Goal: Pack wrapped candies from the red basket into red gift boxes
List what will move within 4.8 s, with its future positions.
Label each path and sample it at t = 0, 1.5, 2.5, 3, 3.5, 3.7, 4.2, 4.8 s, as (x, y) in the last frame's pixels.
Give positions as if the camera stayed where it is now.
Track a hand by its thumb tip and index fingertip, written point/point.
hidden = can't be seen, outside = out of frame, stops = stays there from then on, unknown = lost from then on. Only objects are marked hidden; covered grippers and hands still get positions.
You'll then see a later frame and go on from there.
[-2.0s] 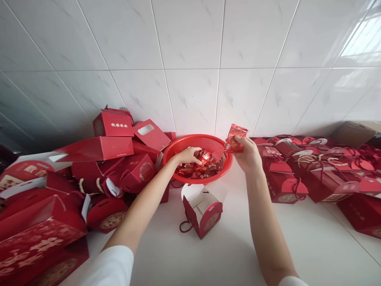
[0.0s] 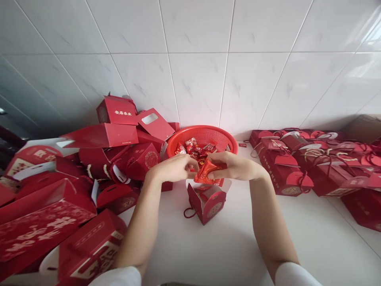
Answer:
red gift box with round gold emblem: (207, 200) (220, 206) (217, 201) (218, 201) (221, 203) (227, 202) (235, 202) (359, 214)
left hand: (198, 177)/(196, 178) (224, 185)/(223, 173) (216, 200)/(219, 186) (209, 186)/(214, 171) (231, 176)/(233, 159) (234, 185)/(235, 162) (231, 198)/(233, 184) (235, 201)/(236, 194)
right hand: (208, 178)/(217, 173) (228, 202)/(226, 187) (238, 177)/(242, 183) (215, 194)/(217, 193) unknown

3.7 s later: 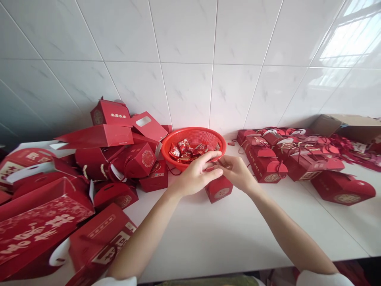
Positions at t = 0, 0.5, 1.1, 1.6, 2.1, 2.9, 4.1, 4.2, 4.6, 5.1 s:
red gift box with round gold emblem: (218, 186) (225, 187) (316, 187) stops
red gift box with cream label: (101, 241) (101, 241) (101, 241) (101, 241) (101, 241) hidden (199, 192) (199, 192) (197, 192) (193, 195)
left hand: (222, 170)/(223, 153) (222, 185)/(223, 174) (225, 186)/(225, 182) (228, 199)/(231, 193) (272, 275)/(289, 270) (210, 193)/(219, 188) (196, 174)/(201, 169) (192, 176)/(200, 167) (180, 188)/(192, 172) (174, 205)/(185, 176)
right hand: (212, 166)/(217, 170) (224, 169)/(233, 174) (331, 167)/(341, 170) (328, 162)/(332, 163) (147, 224)/(131, 210) unknown

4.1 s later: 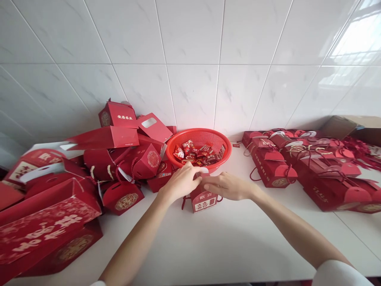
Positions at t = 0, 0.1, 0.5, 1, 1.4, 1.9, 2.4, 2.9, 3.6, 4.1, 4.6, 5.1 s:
left hand: (201, 177)/(206, 171) (197, 179)/(205, 170) (184, 191)/(197, 174) (179, 208)/(189, 178) (183, 202)/(190, 180) (189, 194)/(190, 185) (182, 205)/(189, 184) (197, 160)/(197, 157) (197, 160)/(202, 160) (193, 170)/(196, 163) (202, 168)/(203, 160) (204, 161)/(205, 159)
right hand: (205, 185)/(209, 192) (209, 184)/(208, 186) (217, 194)/(223, 183) (216, 197)/(216, 181) (214, 189)/(212, 173) (210, 185)/(209, 174) (214, 205)/(210, 172) (216, 149)/(214, 148) (207, 146)/(206, 147) (207, 148)/(205, 148) (208, 147)/(206, 147) (209, 146)/(208, 146)

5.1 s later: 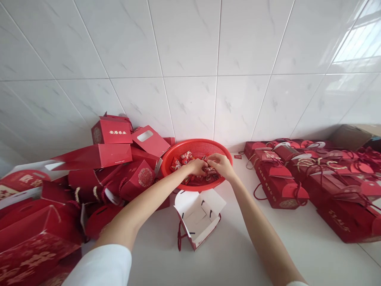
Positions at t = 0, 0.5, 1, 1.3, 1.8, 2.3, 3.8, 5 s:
bunch of red and white wrapped candies: hidden (208, 155) (211, 158) (210, 158) (210, 158) (221, 155) (220, 156) (213, 157)
left hand: (204, 175)/(204, 173) (210, 155)/(207, 156) (204, 150)/(198, 154) (201, 151)/(196, 156) (208, 154)/(208, 157) (211, 178)/(215, 180) (200, 157)/(199, 155) (201, 152)/(206, 152)
right hand: (208, 161)/(207, 161) (207, 159)/(211, 150) (211, 162)/(209, 155) (210, 160)/(209, 155) (207, 158)/(209, 157) (222, 148)/(225, 153) (219, 150)/(221, 150) (211, 152)/(211, 152)

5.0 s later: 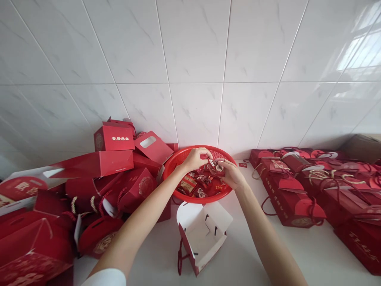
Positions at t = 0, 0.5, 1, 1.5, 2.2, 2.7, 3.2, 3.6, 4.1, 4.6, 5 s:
red candy with white label: hidden hidden hidden hidden (206, 159) (206, 161) (200, 159) (197, 160) (197, 161) hidden hidden
left hand: (206, 160)/(211, 161) (195, 167)/(192, 164) (210, 159)/(206, 161) unknown

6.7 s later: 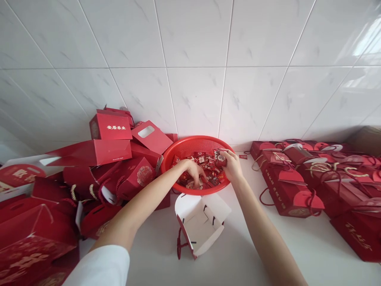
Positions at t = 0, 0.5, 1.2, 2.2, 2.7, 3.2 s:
left hand: (194, 187)/(206, 184) (207, 161)/(209, 151) (205, 153)/(208, 147) (200, 156)/(208, 150) (186, 188)/(189, 183) (190, 195)/(192, 191)

